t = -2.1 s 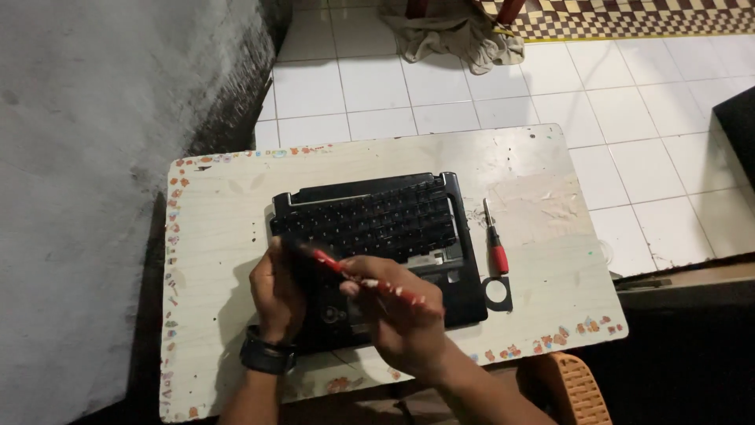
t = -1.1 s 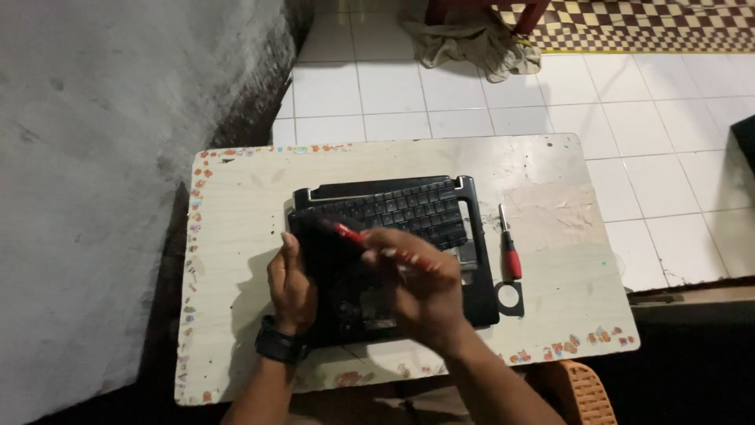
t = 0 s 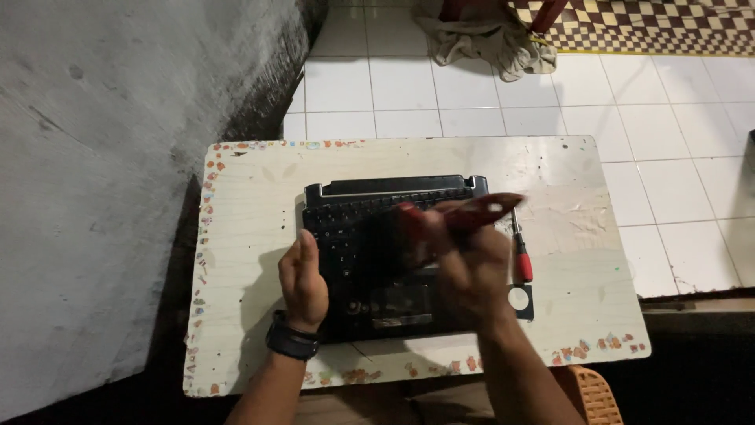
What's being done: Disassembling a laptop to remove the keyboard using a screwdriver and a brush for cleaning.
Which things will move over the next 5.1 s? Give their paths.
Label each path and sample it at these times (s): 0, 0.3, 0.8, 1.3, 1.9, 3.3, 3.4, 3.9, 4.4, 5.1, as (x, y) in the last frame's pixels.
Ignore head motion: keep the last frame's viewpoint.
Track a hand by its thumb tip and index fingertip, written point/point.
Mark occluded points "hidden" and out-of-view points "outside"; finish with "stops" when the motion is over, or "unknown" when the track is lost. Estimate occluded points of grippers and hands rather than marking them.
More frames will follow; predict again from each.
black laptop keyboard with silver back: (387, 233) (389, 228) (386, 228) (387, 226) (389, 229) (390, 229) (386, 228) (390, 228) (400, 225) (398, 227)
red-handled paintbrush: (431, 226) (439, 234) (444, 256) (426, 254) (434, 255) (498, 236) (445, 265) (427, 263) (452, 252) (535, 234)
left hand: (298, 242)/(326, 255) (305, 237)/(329, 258) (301, 236)/(321, 266) (305, 235)/(304, 272) (305, 235)/(307, 270) (307, 236)/(309, 271) (304, 237)/(305, 272) (308, 238)/(310, 269) (319, 243)/(324, 268) (315, 240)/(322, 268)
right hand: (435, 224)/(425, 227) (446, 225)/(442, 224) (499, 214)/(498, 217) (432, 255)/(430, 249) (442, 260)/(431, 256) (495, 243)/(492, 234) (446, 271)/(439, 257) (441, 280)/(429, 260) (440, 273)/(432, 262) (515, 230)/(512, 236)

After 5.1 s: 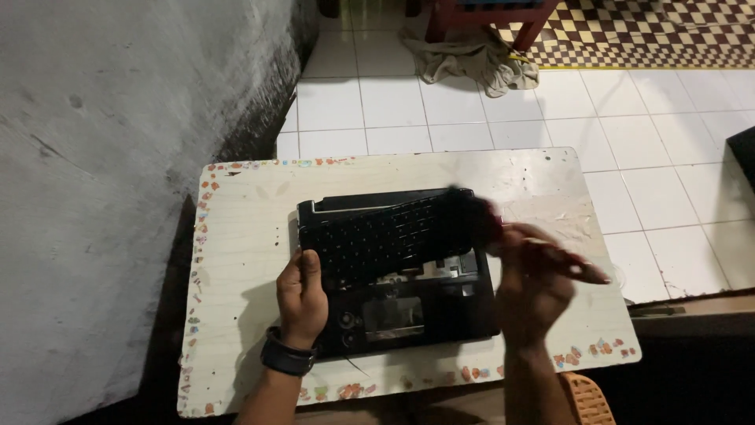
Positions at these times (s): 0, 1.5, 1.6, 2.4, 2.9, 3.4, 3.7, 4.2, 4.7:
red-handled paintbrush: (519, 241) (444, 282) (452, 279) (442, 259) (472, 255) (525, 250) (440, 284) (388, 311) (594, 284)
left hand: (308, 254)/(316, 281) (298, 249)/(299, 281) (298, 250)/(298, 282) (305, 250)/(305, 282) (296, 256)/(316, 251) (295, 250)/(305, 272) (291, 250)/(304, 277) (291, 250)/(292, 283) (292, 247)/(286, 281)
right hand: (499, 237)/(497, 243) (452, 289)/(447, 278) (446, 293)/(443, 280) (439, 270)/(435, 256) (466, 253)/(465, 249) (516, 248)/(517, 244) (462, 300)/(449, 286) (402, 325)/(390, 312) (598, 267)/(590, 259)

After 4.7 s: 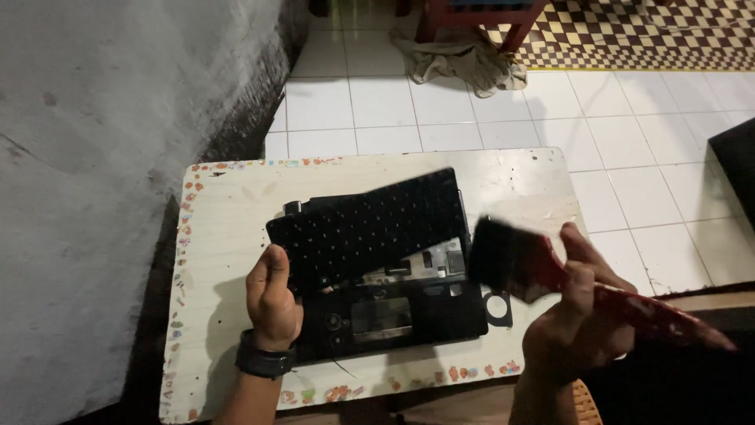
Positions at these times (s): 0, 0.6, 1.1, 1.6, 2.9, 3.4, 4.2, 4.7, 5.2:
black laptop keyboard with silver back: (369, 230) (442, 270) (426, 247) (375, 235) (390, 243) (382, 240) (374, 239) stops
red-handled paintbrush: (578, 283) (493, 292) (483, 299) (559, 293) (418, 308) (366, 322) (484, 264) (488, 244) (449, 294)
left hand: (278, 249)/(273, 283) (344, 311)/(364, 296) (304, 273)/(320, 223) (294, 249)/(307, 249) (306, 257)/(318, 269) (319, 265)/(320, 272) (282, 254)/(291, 236) (282, 255)/(298, 235) (276, 254)/(291, 236)
right hand: (582, 266)/(574, 258) (561, 258)/(495, 230) (497, 258)/(493, 236) (601, 278)/(563, 258) (436, 312)/(418, 298) (366, 346)/(370, 323) (492, 259)/(482, 253) (481, 268)/(480, 250) (454, 313)/(444, 298)

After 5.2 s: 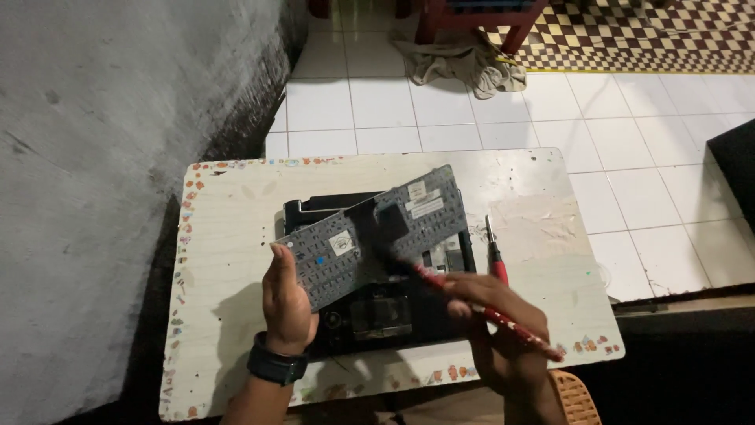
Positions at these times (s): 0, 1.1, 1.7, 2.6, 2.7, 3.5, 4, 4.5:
red-handled paintbrush: (448, 290) (453, 273) (394, 327) (503, 250) (455, 269) (511, 258) (468, 261) (404, 332)
left hand: (276, 251)/(291, 233) (275, 249)/(288, 233) (273, 247)/(302, 247) (266, 251)/(272, 238) (270, 251)/(277, 242) (273, 250)/(279, 237) (270, 248)/(278, 237) (279, 248)/(287, 236)
right hand: (453, 310)/(444, 295) (427, 305)/(432, 277) (398, 350)/(393, 326) (490, 272)/(491, 253) (456, 298)/(453, 274) (512, 285)/(508, 264) (467, 286)/(463, 267) (407, 356)/(395, 331)

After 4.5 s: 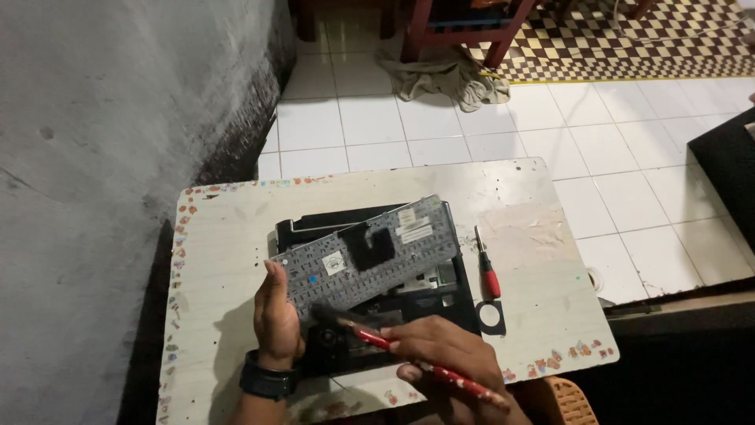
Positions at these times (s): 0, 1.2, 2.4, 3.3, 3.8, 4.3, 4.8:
red-handled paintbrush: (395, 348) (467, 277) (374, 324) (534, 243) (560, 214) (549, 253) (547, 257)
left hand: (272, 270)/(280, 258) (259, 270)/(300, 251) (264, 273)/(280, 262) (267, 269)/(301, 254) stops
right hand: (399, 372)/(387, 348) (456, 296)/(456, 281) (389, 340)/(374, 325) (540, 249)/(527, 243) (549, 225)/(557, 209) (560, 292)/(546, 262) (550, 314)/(550, 270)

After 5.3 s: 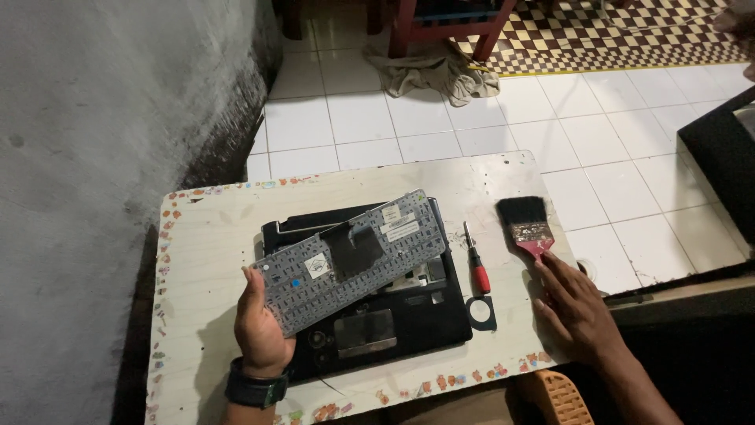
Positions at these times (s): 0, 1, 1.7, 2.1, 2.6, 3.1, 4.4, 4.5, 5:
black laptop keyboard with silver back: (349, 261) (195, 228) (194, 255) stops
red-handled paintbrush: (539, 250) (539, 250) (539, 250) (539, 250) (533, 248) (542, 238) (400, 240) (378, 303) (346, 301)
left hand: (246, 272)/(276, 257) (174, 298)/(205, 259) (201, 334)/(216, 285) (254, 318)/(239, 285) (283, 304)/(262, 281) (282, 304)/(265, 282) (267, 262)/(264, 254) stops
right hand: (540, 306)/(537, 263) (537, 303)/(534, 263) (529, 290)/(538, 257) (471, 281)/(492, 278) (523, 263)/(553, 249) (540, 258)/(546, 264) (406, 265)/(386, 258) (384, 298)/(361, 294) (346, 322)/(322, 296)

